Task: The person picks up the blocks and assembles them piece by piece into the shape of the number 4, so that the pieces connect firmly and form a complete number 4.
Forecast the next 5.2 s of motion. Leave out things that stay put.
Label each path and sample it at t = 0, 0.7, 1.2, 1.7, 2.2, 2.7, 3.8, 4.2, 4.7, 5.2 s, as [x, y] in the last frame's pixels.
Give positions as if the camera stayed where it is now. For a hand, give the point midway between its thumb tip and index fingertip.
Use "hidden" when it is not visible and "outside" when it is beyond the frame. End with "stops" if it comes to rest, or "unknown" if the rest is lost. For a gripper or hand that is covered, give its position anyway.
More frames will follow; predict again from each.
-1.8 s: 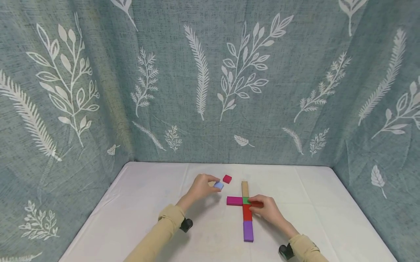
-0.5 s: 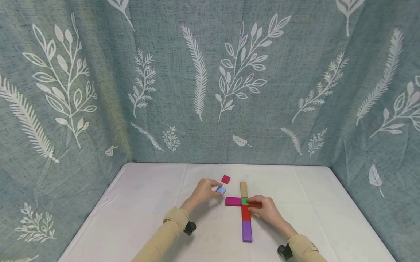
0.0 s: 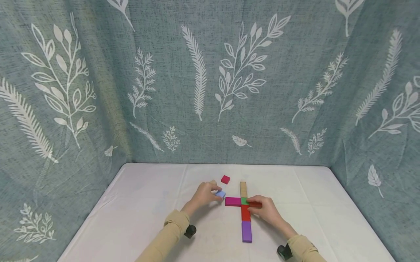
left hand: [214, 193] [213, 195] [214, 195] [214, 196] [214, 197] [214, 197] [203, 170] [202, 173] [201, 182] [200, 185]

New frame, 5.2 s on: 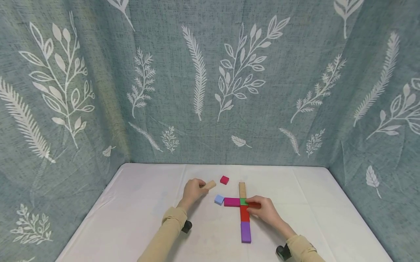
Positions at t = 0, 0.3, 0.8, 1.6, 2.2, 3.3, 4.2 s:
long natural wood block: [207, 187] [207, 187] [207, 187] [206, 186] [204, 173] [226, 180] [229, 186]
left hand: [199, 186] [198, 186] [198, 186] [197, 184] [195, 173] [217, 180] [219, 186]

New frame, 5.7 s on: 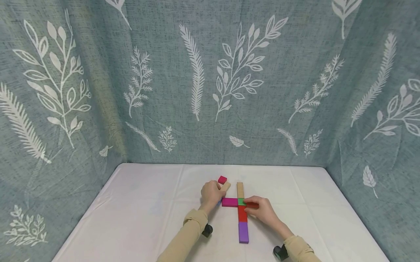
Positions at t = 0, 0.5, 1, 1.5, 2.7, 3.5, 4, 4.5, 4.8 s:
left hand: [214, 190] [214, 190] [215, 189] [214, 180] [212, 167] [212, 175] stops

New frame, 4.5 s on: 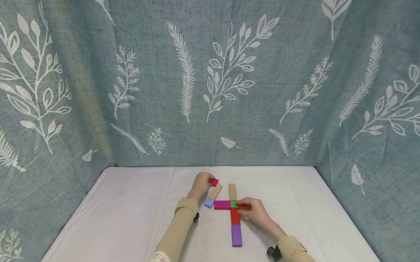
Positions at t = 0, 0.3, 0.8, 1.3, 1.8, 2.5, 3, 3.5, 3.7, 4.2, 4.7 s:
crimson square block: [214, 182] [213, 182] [210, 174] [211, 165] [220, 170] [223, 179] [222, 181] stops
left hand: [205, 180] [204, 180] [201, 172] [202, 165] [211, 168] [214, 176] [212, 178] stops

